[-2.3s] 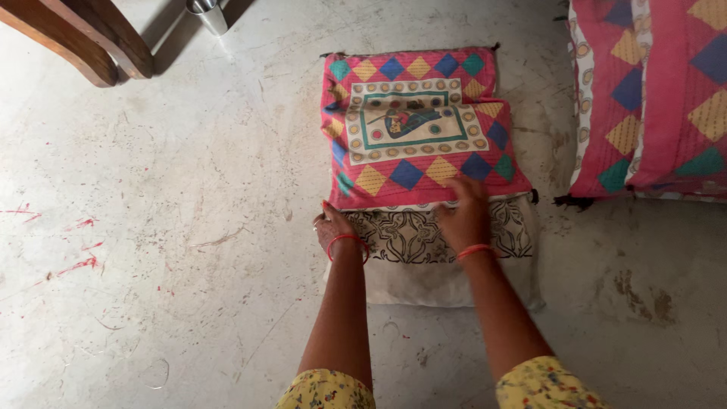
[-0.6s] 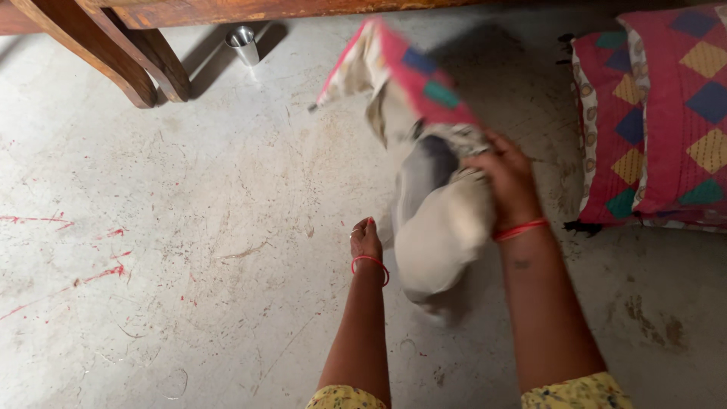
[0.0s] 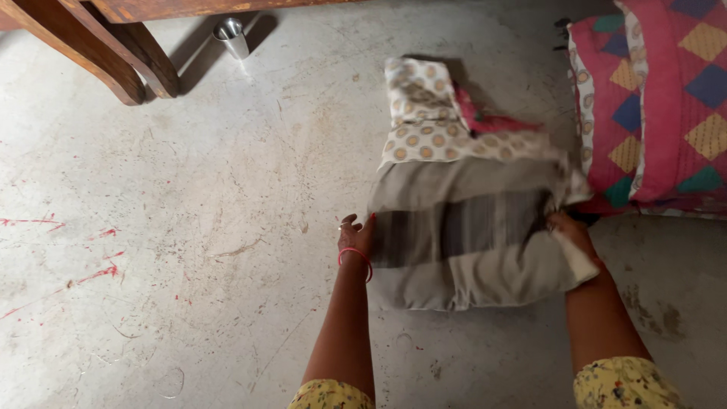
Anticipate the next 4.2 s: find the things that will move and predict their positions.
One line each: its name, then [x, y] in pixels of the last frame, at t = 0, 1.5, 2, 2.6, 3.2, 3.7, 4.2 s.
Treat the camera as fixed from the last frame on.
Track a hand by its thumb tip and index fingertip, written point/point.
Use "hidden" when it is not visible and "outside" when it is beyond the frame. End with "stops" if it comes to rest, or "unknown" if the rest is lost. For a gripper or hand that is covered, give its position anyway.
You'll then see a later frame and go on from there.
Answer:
pink patchwork cushion cover with dotted white back: [449, 125] [439, 127] [431, 130] [422, 159] [405, 177] [426, 185] [421, 180]
grey cushion with dark striped band: [471, 229] [465, 236] [450, 233] [462, 283] [456, 293] stops
left hand: [374, 215]/[354, 215] [384, 175]/[361, 162] [375, 170]/[353, 176] [358, 214]/[351, 223] [353, 180]/[341, 195] [339, 176]/[353, 186] [339, 172]/[321, 177]
right hand: [542, 219]/[535, 209] [487, 153]/[473, 146] [458, 176]/[456, 142] [460, 189]/[460, 175] [446, 179]/[447, 157] [488, 133]/[481, 129] [502, 137]/[509, 125]

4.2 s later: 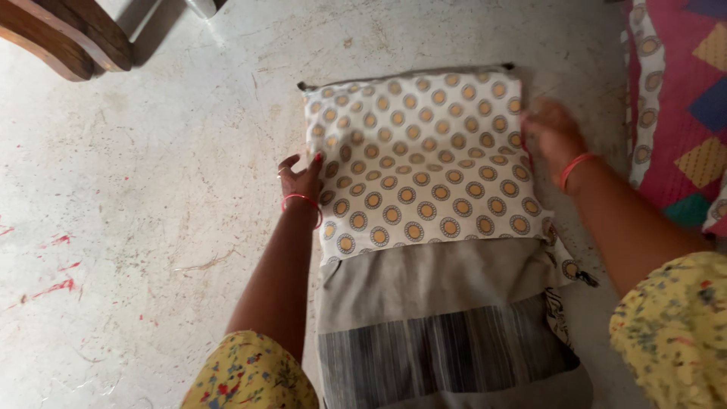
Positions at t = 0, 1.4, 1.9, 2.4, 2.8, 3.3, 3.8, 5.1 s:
pink patchwork cushion cover with dotted white back: [420, 165] [416, 148] [419, 144] [418, 136] [421, 120] [425, 119] [423, 119] [421, 110]
grey cushion with dark striped band: [443, 332] [443, 332] [446, 335] [448, 328] [444, 302] [444, 301] [448, 299] [426, 297]
left hand: [319, 155]/[299, 159] [337, 183]/[310, 164] [351, 244]/[315, 180] [344, 211]/[327, 232] [336, 179]/[328, 208] [326, 224]/[326, 229] [333, 214]/[334, 230] [325, 189]/[323, 173]
right hand: [526, 116]/[537, 97] [487, 178]/[491, 151] [514, 227]/[510, 163] [510, 227]/[527, 155] [512, 203]/[532, 149] [519, 233]/[537, 220] [516, 227]/[531, 209] [413, 204]/[407, 190]

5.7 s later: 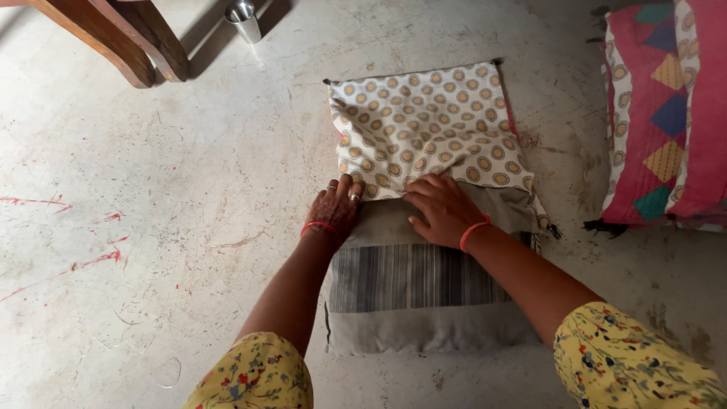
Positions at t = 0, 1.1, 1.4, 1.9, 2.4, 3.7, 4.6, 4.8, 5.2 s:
grey cushion with dark striped band: [426, 266] [431, 266] [437, 270] [459, 269] [447, 266] [448, 259] [447, 264] stops
left hand: [345, 211]/[358, 184] [325, 200]/[324, 221] [339, 223]/[342, 224] [332, 210]/[325, 221] [357, 206]/[359, 200] [498, 242]/[492, 193] [463, 233]/[469, 205] [440, 227]/[443, 200] [410, 209]/[417, 187]
right hand: [413, 220]/[408, 197] [491, 205]/[515, 192] [483, 210]/[521, 179] [523, 201]/[534, 173] [500, 211]/[510, 179] [505, 188]/[507, 184] [496, 203]/[503, 203] [487, 207]/[495, 200] [469, 197]/[470, 192]

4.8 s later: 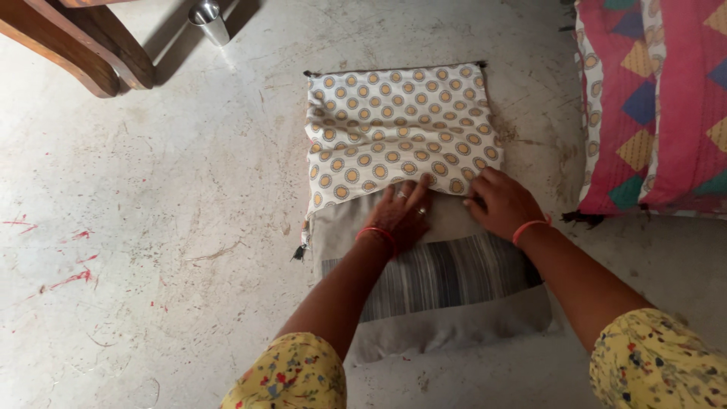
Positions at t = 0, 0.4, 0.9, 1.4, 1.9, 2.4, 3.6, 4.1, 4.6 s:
pink patchwork cushion cover with dotted white back: [402, 131] [404, 130] [405, 137] [406, 143] [408, 141] [411, 142] [419, 144] [414, 141] [406, 145]
grey cushion with dark striped band: [429, 267] [425, 271] [426, 275] [426, 275] [426, 275] [426, 275] [435, 272] [434, 270] [448, 261]
left hand: [423, 227]/[425, 200] [391, 210]/[398, 187] [360, 208]/[371, 188] [348, 209]/[351, 184] [349, 215]/[349, 199] [335, 217]/[313, 204] [329, 217]/[321, 215] [329, 213]/[325, 210] [329, 247]/[325, 247]
right hand: [469, 204]/[476, 197] [450, 196]/[451, 191] [433, 203]/[437, 194] [428, 212]/[432, 209] [415, 210]/[414, 203] [358, 235]/[364, 220] [344, 259]/[330, 226] [341, 268]/[336, 220] [354, 252]/[358, 214]

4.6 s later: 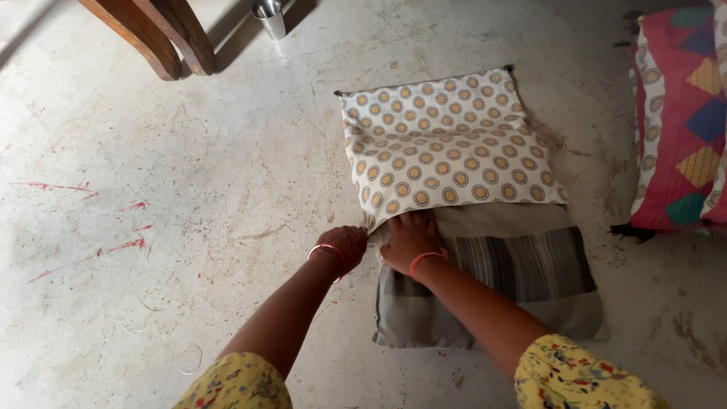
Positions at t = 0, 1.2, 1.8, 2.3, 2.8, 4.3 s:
pink patchwork cushion cover with dotted white back: [445, 148] [461, 143] [461, 140] [454, 144] [454, 141] [431, 139]
grey cushion with dark striped band: [486, 264] [485, 256] [484, 255] [481, 252] [482, 253] [479, 239]
left hand: [362, 243]/[358, 243] [389, 211]/[371, 190] [380, 224]/[371, 224] [372, 251]/[362, 236] [394, 222]/[392, 201] [557, 221]/[524, 181]
right hand: [387, 249]/[392, 213] [395, 217]/[406, 190] [395, 219]/[407, 191] [379, 251]/[391, 216] [473, 210]/[470, 203] [535, 191]/[527, 183]

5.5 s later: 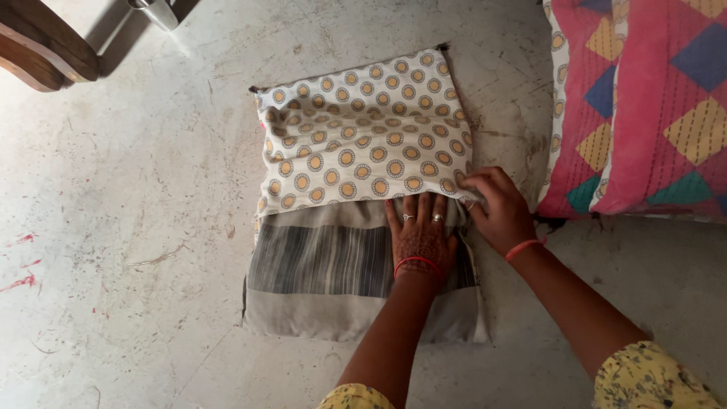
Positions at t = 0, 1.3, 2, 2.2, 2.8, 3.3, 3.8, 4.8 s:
pink patchwork cushion cover with dotted white back: [363, 134] [370, 141] [372, 138] [374, 138] [372, 145] [377, 151] [374, 144] [376, 152]
left hand: [456, 233]/[438, 189] [450, 222]/[438, 194] [438, 227]/[428, 207] [438, 226]/[427, 205] [436, 225]/[430, 207] [417, 233]/[410, 215] [414, 234]/[407, 217] [371, 250]/[349, 208]
right hand: [474, 201]/[464, 182] [477, 219]/[482, 218] [453, 220]/[458, 181] [455, 215]/[440, 201] [448, 228]/[444, 214] [452, 243]/[454, 237] [425, 226]/[416, 213] [382, 235]/[379, 213]

